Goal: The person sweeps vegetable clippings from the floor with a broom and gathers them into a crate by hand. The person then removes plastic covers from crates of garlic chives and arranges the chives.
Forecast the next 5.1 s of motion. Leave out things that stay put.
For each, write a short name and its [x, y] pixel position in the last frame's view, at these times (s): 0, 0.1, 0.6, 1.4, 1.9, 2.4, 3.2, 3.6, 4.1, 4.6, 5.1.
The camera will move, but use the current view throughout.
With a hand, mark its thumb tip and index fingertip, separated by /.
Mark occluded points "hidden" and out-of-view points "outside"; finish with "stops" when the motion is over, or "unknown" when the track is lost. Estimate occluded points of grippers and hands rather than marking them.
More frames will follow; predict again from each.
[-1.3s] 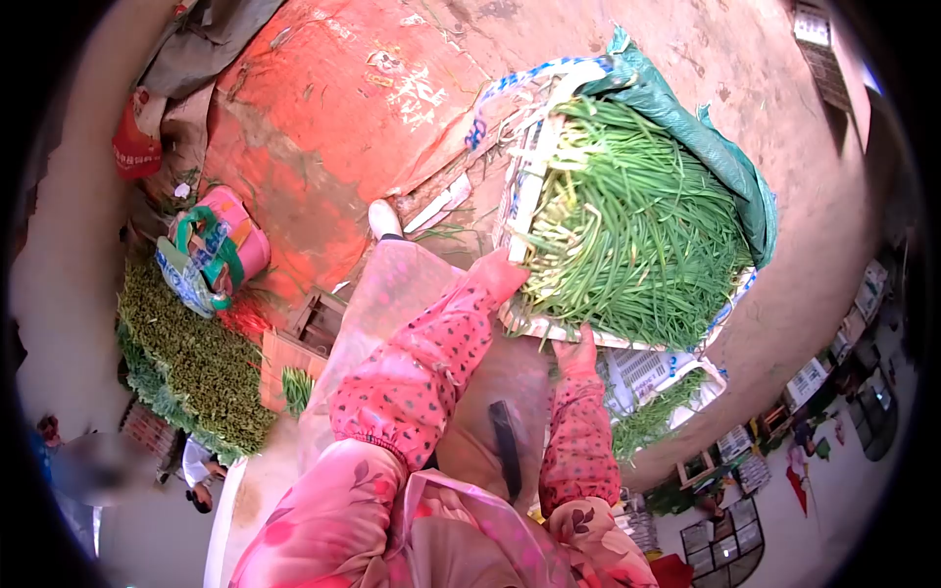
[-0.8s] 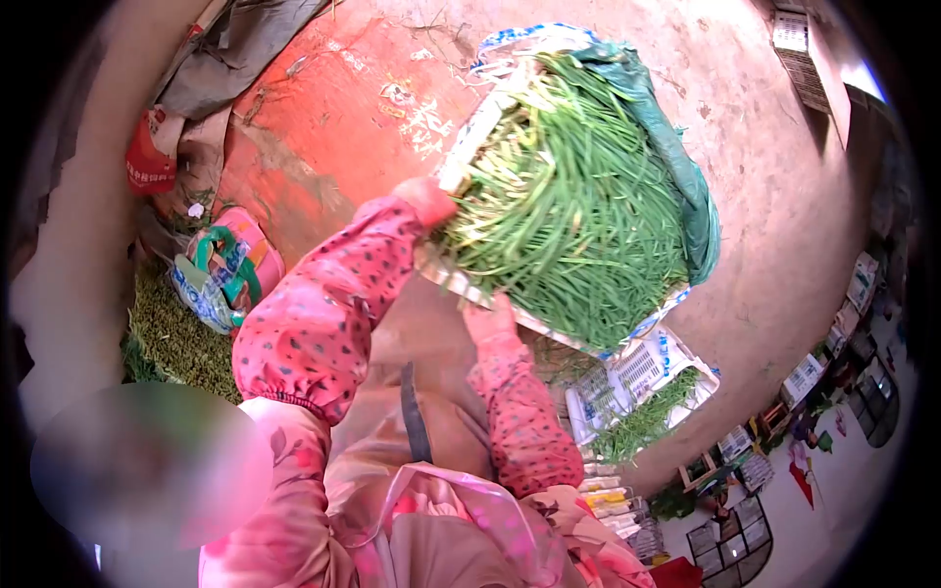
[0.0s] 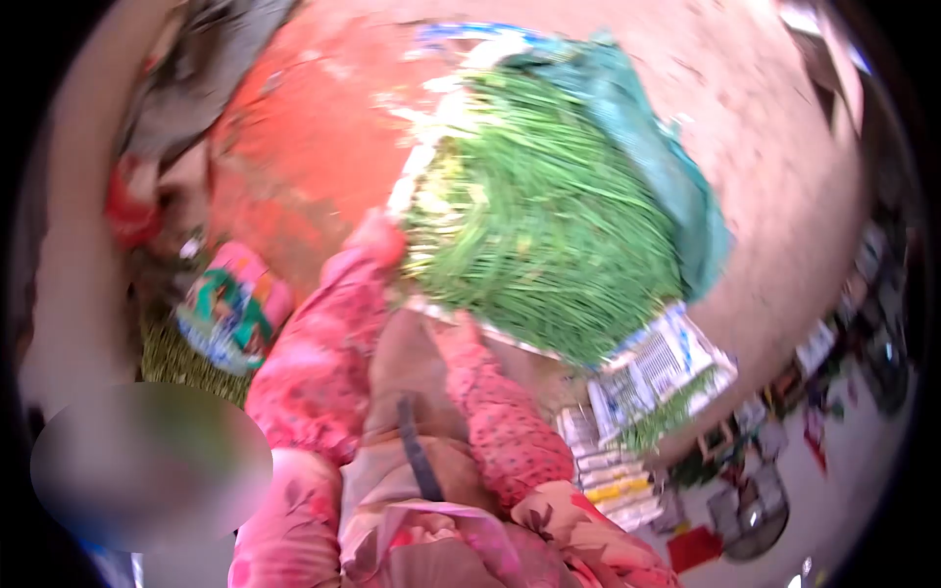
white crate of garlic chives: [537, 218] [551, 223] [553, 223] [554, 231] [552, 234] [555, 233] [577, 230] [546, 216] [528, 228] [544, 222] [565, 215]
blue and white plastic strap: [659, 341] [656, 340] [643, 333] [662, 311] [663, 314] [683, 341] [695, 394] [674, 361] [686, 350] [739, 331] [689, 308]
left hand: [396, 228]/[392, 226] [401, 226]/[396, 219] [400, 221]/[387, 209] [431, 209]/[423, 197] [423, 162]/[422, 152] [430, 153]/[424, 140] [417, 152]/[406, 161] [394, 131]/[397, 129] [382, 154]/[383, 150] [394, 132]/[387, 134] [415, 131]/[403, 136]
right hand: [463, 305]/[451, 299] [468, 308]/[453, 311] [666, 327]/[659, 326] [645, 318]/[639, 319] [653, 323]/[636, 323] [665, 354]/[646, 364] [637, 458]/[626, 466] [660, 424]/[640, 433] [665, 395]/[648, 391] [706, 357]/[696, 350] [662, 339]/[645, 344]

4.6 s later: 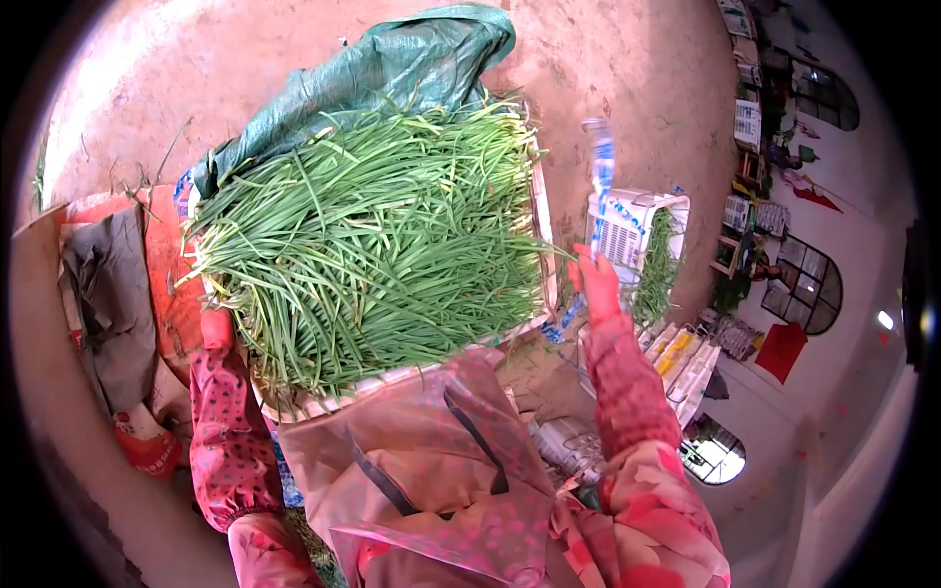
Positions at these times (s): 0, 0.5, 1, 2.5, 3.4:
white crate of garlic chives: [375, 257] [362, 254] [342, 256] [316, 244] [317, 267]
blue and white plastic strap: [600, 206] [546, 218] [540, 216] [521, 187] [591, 225]
left hand: [224, 300]/[224, 302] [229, 292]/[230, 298] [211, 306]/[215, 305] [210, 332]/[213, 334] [174, 330]/[185, 320]
right hand: [581, 258]/[570, 256] [540, 266]/[534, 279] [544, 260]/[543, 283] [486, 235]/[495, 238] [574, 279]/[575, 308]

